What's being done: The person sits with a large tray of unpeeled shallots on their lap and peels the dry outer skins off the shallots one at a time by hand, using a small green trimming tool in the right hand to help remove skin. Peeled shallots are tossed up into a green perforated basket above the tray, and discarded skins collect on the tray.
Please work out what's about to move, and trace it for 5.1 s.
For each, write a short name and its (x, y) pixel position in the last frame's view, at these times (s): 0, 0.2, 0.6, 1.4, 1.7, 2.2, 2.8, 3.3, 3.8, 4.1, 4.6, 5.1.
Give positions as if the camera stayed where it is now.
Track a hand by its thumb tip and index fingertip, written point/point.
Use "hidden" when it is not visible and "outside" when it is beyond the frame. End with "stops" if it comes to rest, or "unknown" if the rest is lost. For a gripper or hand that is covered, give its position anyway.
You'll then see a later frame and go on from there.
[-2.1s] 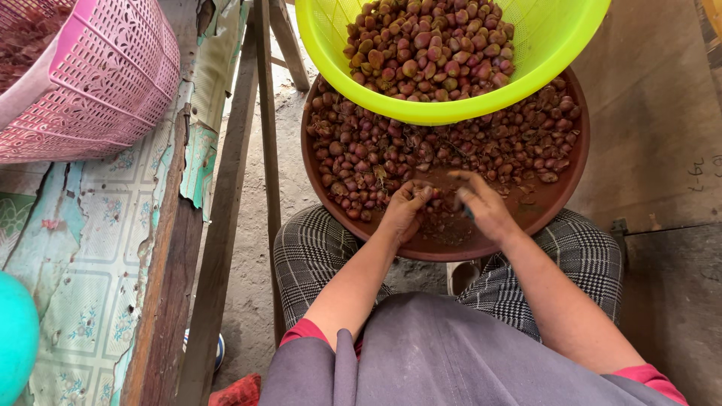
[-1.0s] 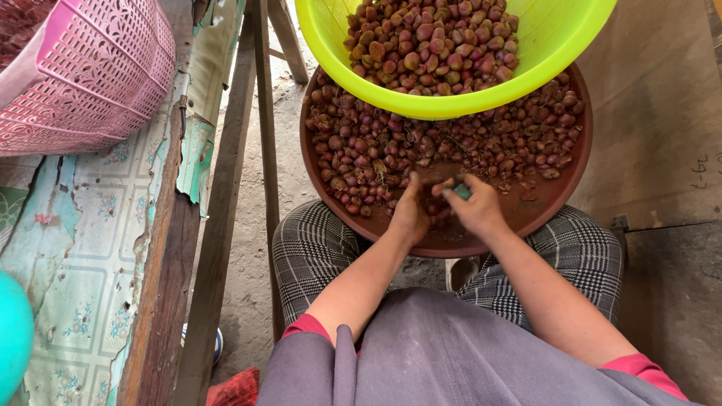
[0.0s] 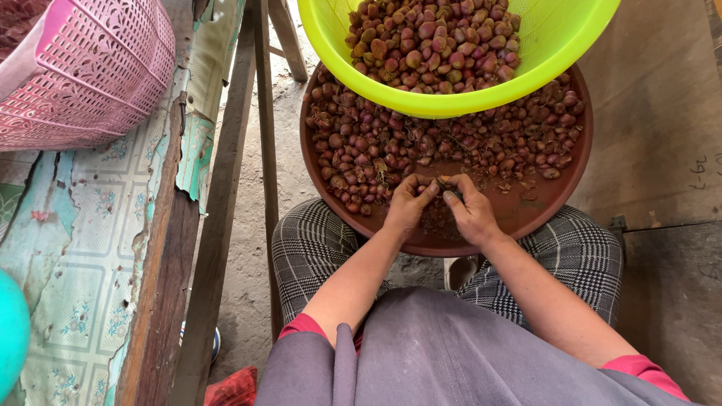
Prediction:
small green-handled knife: (453, 189) (458, 187) (455, 190) (449, 191) (459, 196) (464, 194) (478, 185) (475, 190) (481, 186) (477, 187) (451, 203) (459, 192)
handful of shallots: (438, 186) (441, 188) (440, 188) (429, 186) (437, 188) (434, 190) (443, 193) (429, 198) hidden hidden hidden hidden
right hand: (447, 194)/(445, 181) (454, 185)/(452, 179) (453, 191)/(447, 180) (448, 192)/(439, 181) (454, 190)/(445, 178) (454, 193)/(451, 175) (463, 186)/(464, 180) (463, 192)/(460, 180) (466, 184)/(461, 172) (464, 190)/(458, 175) (434, 212)/(435, 190) (446, 191)/(448, 177)

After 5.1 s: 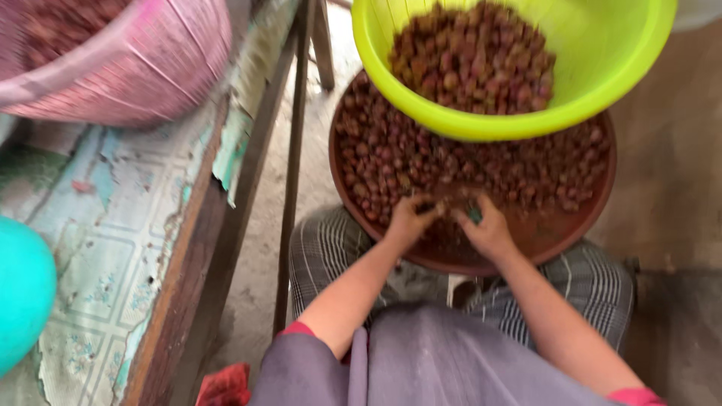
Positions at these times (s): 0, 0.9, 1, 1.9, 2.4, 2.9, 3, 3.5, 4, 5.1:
small green-handled knife: (474, 213) (464, 217) (466, 212) (480, 214) (473, 232) (469, 233) (469, 234) (479, 218) (479, 212) (464, 216)
small red shallot: (441, 208) (452, 219) (454, 215) (458, 221) (448, 210) (449, 211) (449, 210) (451, 219) hidden hidden
left hand: (444, 212)/(440, 204) (450, 221)/(445, 214) (452, 221)/(447, 214) (453, 220)/(453, 214) (443, 211)/(444, 208) (443, 210)/(442, 208) (444, 212)/(443, 210) (451, 219)/(444, 203) (420, 207)/(424, 199) (446, 217)/(439, 206)
right hand: (461, 211)/(464, 197) (459, 217)/(452, 206) (460, 215)/(456, 204) (464, 208)/(462, 212) (472, 213)/(464, 199) (464, 217)/(457, 206) (462, 217)/(455, 209) (464, 218)/(466, 209) (465, 215)/(466, 205) (458, 217)/(455, 203)

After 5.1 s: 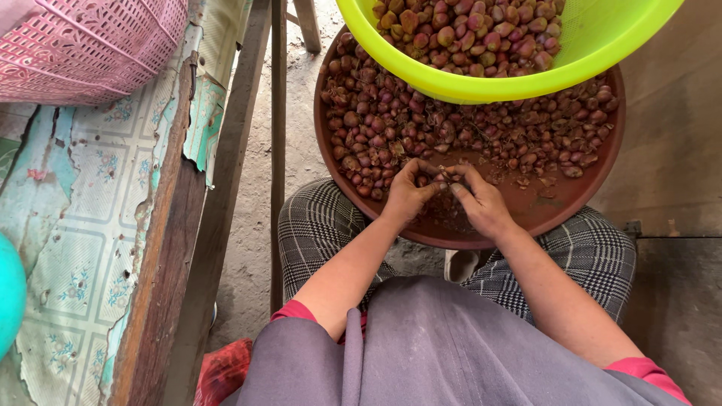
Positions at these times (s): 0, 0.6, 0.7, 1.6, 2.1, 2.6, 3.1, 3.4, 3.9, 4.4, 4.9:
small green-handled knife: (461, 184) (470, 194) (483, 182) (462, 192) (477, 184) (474, 181) (467, 172) (462, 181) (476, 187) (474, 185) (536, 163)
small red shallot: hidden hidden hidden hidden hidden (432, 167) (448, 174) (445, 175) (449, 179) (434, 178) hidden
left hand: (443, 185)/(435, 174) (440, 179)/(439, 173) (429, 170)/(436, 167) (432, 174)/(440, 181) (430, 161)/(434, 152) (435, 170)/(431, 158) (445, 177)/(444, 172) (443, 177)/(442, 173) (445, 181)/(446, 176) (407, 154)/(443, 161) (423, 159)/(419, 149)
right hand: (456, 185)/(452, 170) (465, 180)/(461, 175) (465, 181)/(467, 174) (447, 195)/(456, 174) (465, 182)/(472, 167) (453, 185)/(460, 165) (460, 180)/(462, 157) (457, 184)/(457, 168) (455, 188)/(462, 164) (460, 185)/(458, 173) (502, 167)/(502, 153)

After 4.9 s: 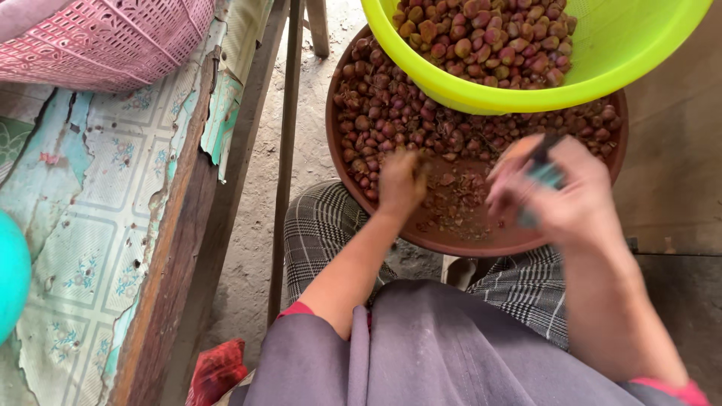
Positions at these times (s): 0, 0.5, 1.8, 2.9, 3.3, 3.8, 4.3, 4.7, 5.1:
small green-handled knife: (543, 175) (507, 180) (481, 178) (481, 196) (469, 196) (473, 193) (472, 197) (471, 193) (468, 192)
small red shallot: hidden (418, 164) (455, 177) (451, 178) (452, 188) (457, 192) (448, 190) stops
left hand: (427, 167)/(423, 157) (421, 166)/(418, 154) (458, 186)/(455, 176) (447, 182)/(444, 177) (449, 190)/(446, 187) (455, 196)/(452, 191) (447, 195)/(441, 175) (449, 196)/(446, 186) (448, 195)/(444, 185)
right hand: (510, 178)/(510, 164) (489, 163)/(488, 144) (463, 179)/(468, 171) (477, 188)/(472, 171) (465, 198)/(460, 189) (470, 192)/(468, 187) (465, 199)/(458, 185) (468, 198)/(463, 181) (469, 195)/(464, 181)

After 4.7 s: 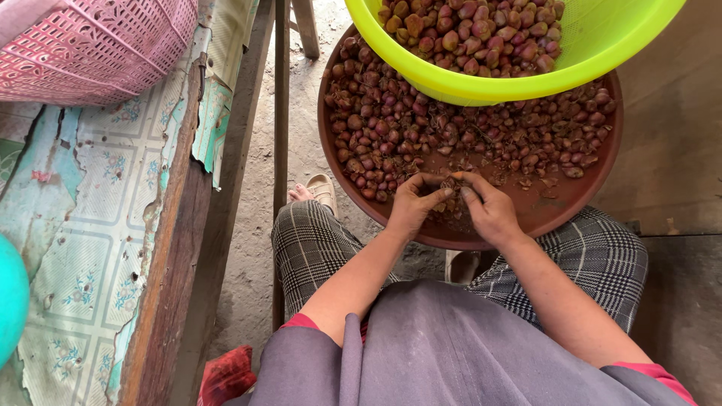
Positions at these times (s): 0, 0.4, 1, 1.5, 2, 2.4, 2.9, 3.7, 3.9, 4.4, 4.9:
small green-handled knife: (468, 187) (465, 186) (465, 190) (479, 187) (471, 214) (476, 203) (473, 195) (479, 184) (478, 185) (475, 185) (463, 190)
left hand: (447, 191)/(443, 182) (446, 190)/(441, 181) (444, 191)/(442, 178) (448, 198)/(450, 185) (440, 189)/(439, 181) (438, 191)/(439, 183) (406, 157)/(412, 137) (438, 182)/(440, 172) (429, 178)/(431, 170) (442, 185)/(442, 177) (442, 188)/(440, 183)

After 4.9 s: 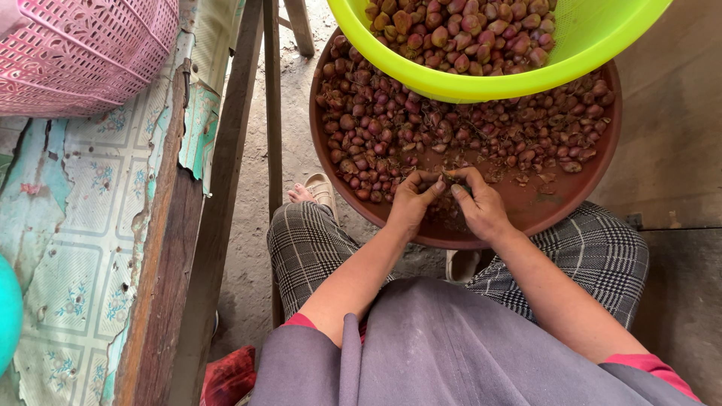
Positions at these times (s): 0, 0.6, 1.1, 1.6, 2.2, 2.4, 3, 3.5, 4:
small green-handled knife: (463, 185) (476, 189) (473, 190) (480, 182) (475, 203) (467, 189) (473, 183) (466, 189) (478, 187)
left hand: (441, 184)/(439, 179) (443, 184)/(443, 180) (441, 185)/(440, 183) (437, 182)/(439, 176) (440, 186)/(434, 172) (444, 187)/(436, 172) (450, 198)/(440, 181) (440, 188)/(431, 177) (456, 204)/(448, 181)
right hand: (457, 189)/(454, 177) (455, 190)/(457, 184) (454, 191)/(459, 187) (469, 181)/(468, 163) (468, 186)/(458, 171) (461, 193)/(453, 176) (469, 183)/(461, 169) (457, 189)/(451, 177) (461, 187)/(461, 183)

